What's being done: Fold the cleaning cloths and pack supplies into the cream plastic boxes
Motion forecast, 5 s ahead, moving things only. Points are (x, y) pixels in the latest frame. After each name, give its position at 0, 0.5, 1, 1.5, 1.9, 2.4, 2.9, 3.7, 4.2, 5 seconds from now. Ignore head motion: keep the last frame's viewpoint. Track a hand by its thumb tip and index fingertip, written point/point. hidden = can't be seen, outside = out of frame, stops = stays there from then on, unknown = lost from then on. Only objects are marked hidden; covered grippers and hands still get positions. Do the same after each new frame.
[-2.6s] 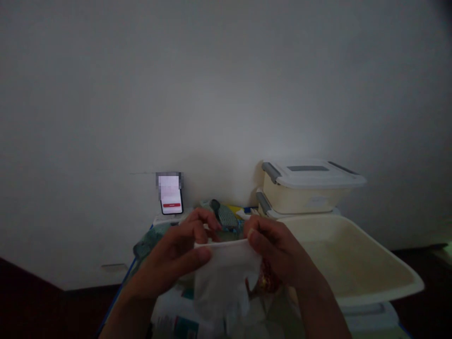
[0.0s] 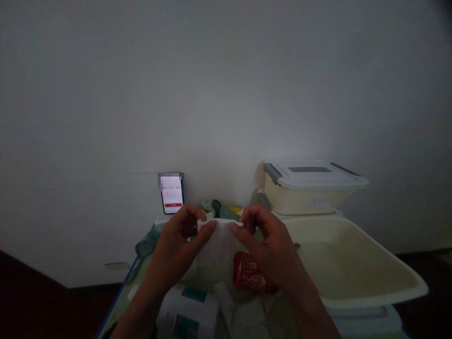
white fabric glove: (219, 247) (222, 251) (221, 253) (222, 252) (225, 256) (224, 255) (225, 255) (220, 275) (219, 277) (240, 263)
left hand: (216, 222)/(204, 224) (211, 225)/(203, 224) (218, 227)/(206, 222) (217, 224)/(203, 219) (219, 233)/(215, 230) (220, 233)/(217, 233) (220, 234)/(218, 233) (216, 235)/(211, 231) (219, 236)/(216, 235) (236, 264)/(231, 249)
right hand: (234, 227)/(240, 227) (243, 221)/(249, 222) (233, 232)/(241, 228) (225, 244)/(232, 240) (227, 235)/(228, 232) (233, 234)/(232, 229) (233, 236)/(222, 232) (231, 251)/(230, 230) (230, 252)/(236, 243) (254, 215)/(260, 218)

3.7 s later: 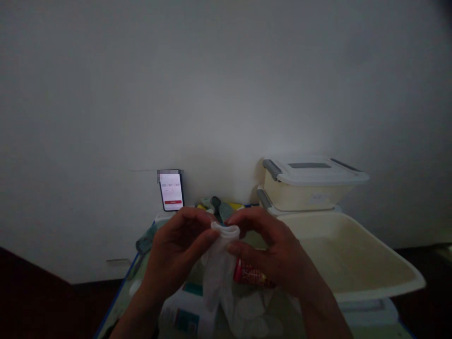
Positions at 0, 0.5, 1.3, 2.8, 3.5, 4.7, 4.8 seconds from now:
white fabric glove: (220, 270) (219, 272) (240, 258) (236, 243) (241, 250) (230, 277) (227, 271)
left hand: (216, 231)/(211, 227) (219, 232)/(216, 230) (236, 259)/(231, 245) (222, 253)/(215, 254) (227, 280)/(236, 253) (215, 240)/(220, 239) (211, 233)/(215, 232)
right hand: (230, 247)/(230, 225) (229, 247)/(236, 239) (254, 211)/(259, 214) (266, 225)/(274, 226) (260, 210)/(268, 200) (222, 250)/(227, 230) (225, 244)/(228, 227)

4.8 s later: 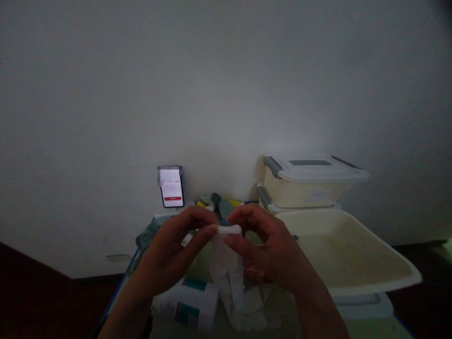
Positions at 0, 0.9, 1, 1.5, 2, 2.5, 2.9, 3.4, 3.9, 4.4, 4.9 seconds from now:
white fabric glove: (227, 266) (214, 250) (212, 251) (213, 229) (210, 219) (208, 222) (208, 219) (207, 220) (210, 222) (204, 234) (219, 259)
left hand: (211, 228)/(215, 228) (214, 223)/(206, 204) (214, 221)/(206, 214) (190, 200)/(181, 206) (183, 197)/(172, 203) (179, 197)/(170, 200) (179, 196)/(168, 200) (177, 196)/(167, 200) (179, 196)/(169, 200) (181, 197)/(175, 200) (232, 250)/(223, 244)
right hand: (225, 239)/(228, 223) (212, 242)/(212, 239) (210, 243)/(210, 241) (231, 228)/(229, 236) (252, 209)/(239, 213) (240, 231)/(239, 218) (249, 217)/(240, 215) (243, 225)/(241, 219) (245, 222)/(235, 220) (241, 250)/(238, 254) (229, 250)/(231, 243)

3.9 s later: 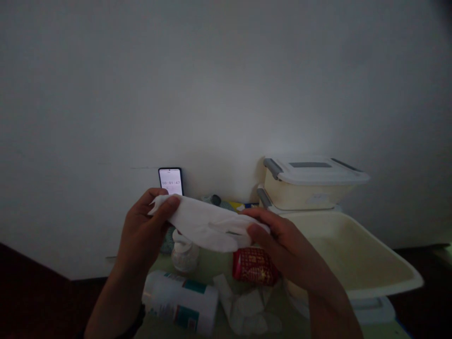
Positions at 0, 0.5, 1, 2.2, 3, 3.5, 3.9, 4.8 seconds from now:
white fabric glove: (210, 224) (205, 236) (220, 261) (220, 261) (222, 273) (228, 250) (225, 242) (230, 229)
left hand: (180, 198)/(170, 201) (182, 199)/(176, 201) (232, 252)/(224, 246) (221, 241)/(217, 240) (222, 240)/(216, 234) (236, 264)/(227, 270) (234, 251)/(230, 263) (226, 232)/(231, 243)
right hand: (245, 224)/(235, 222) (242, 252)/(238, 257) (229, 252)/(232, 245) (233, 252)/(243, 249) (229, 247)/(230, 232) (242, 220)/(244, 206) (235, 222)/(234, 221) (237, 222)/(231, 226)

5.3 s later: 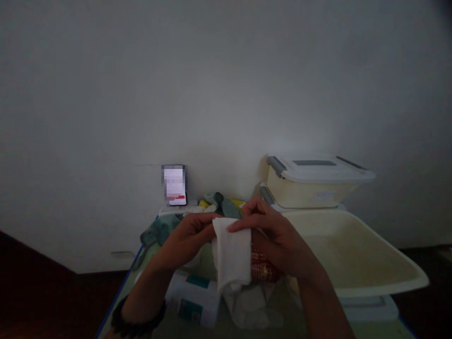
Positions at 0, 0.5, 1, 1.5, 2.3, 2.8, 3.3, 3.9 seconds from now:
white fabric glove: (232, 249) (236, 239) (217, 220) (223, 222) (242, 221) (245, 219) (247, 222) (240, 229)
small pump soap bottle: (185, 231) (185, 231) (185, 231) (185, 231) (186, 252) (222, 232) stops
teal cleaning cloth: (160, 231) (160, 231) (160, 231) (160, 231) (160, 231) (160, 231) (157, 243) (182, 255)
cream rubber glove: (206, 217) (206, 217) (206, 217) (206, 217) (206, 217) (200, 219) (194, 222) (181, 239)
left hand: (227, 226)/(233, 234) (227, 226)/(228, 211) (220, 214)/(208, 223) (226, 216)/(224, 210) (192, 247)/(199, 230) (223, 227)/(226, 207) (205, 241)/(214, 231) (177, 245)/(179, 240)
right hand: (245, 230)/(229, 227) (244, 217)/(243, 209) (223, 219)/(221, 218) (226, 217)/(224, 213) (249, 202)/(248, 199) (252, 202)/(253, 198) (252, 205)/(253, 200) (243, 210)/(244, 205)

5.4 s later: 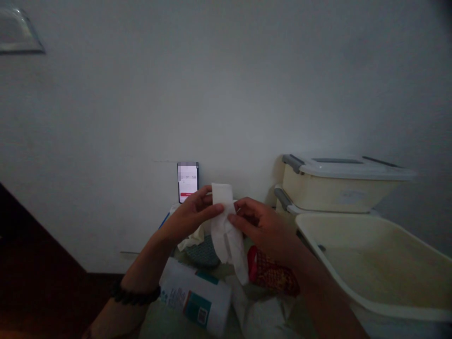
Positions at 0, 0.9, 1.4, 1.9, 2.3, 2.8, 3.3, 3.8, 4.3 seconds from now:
white fabric glove: (227, 229) (227, 232) (227, 224) (228, 218) (229, 212) (238, 224) (226, 228) (232, 235) (224, 223)
left hand: (226, 207)/(226, 196) (224, 204)/(220, 190) (232, 209)/(228, 194) (225, 211)/(228, 202) (225, 211)/(227, 199) (220, 210)/(223, 206) (224, 204)/(217, 197) (220, 222)/(221, 212) (218, 199)/(211, 197)
right hand: (231, 217)/(228, 215) (229, 239)/(230, 234) (228, 225)/(226, 220) (233, 215)/(228, 205) (236, 215)/(230, 204) (241, 210)/(237, 207) (233, 215)/(239, 203) (235, 209)/(231, 204) (237, 214)/(230, 205)

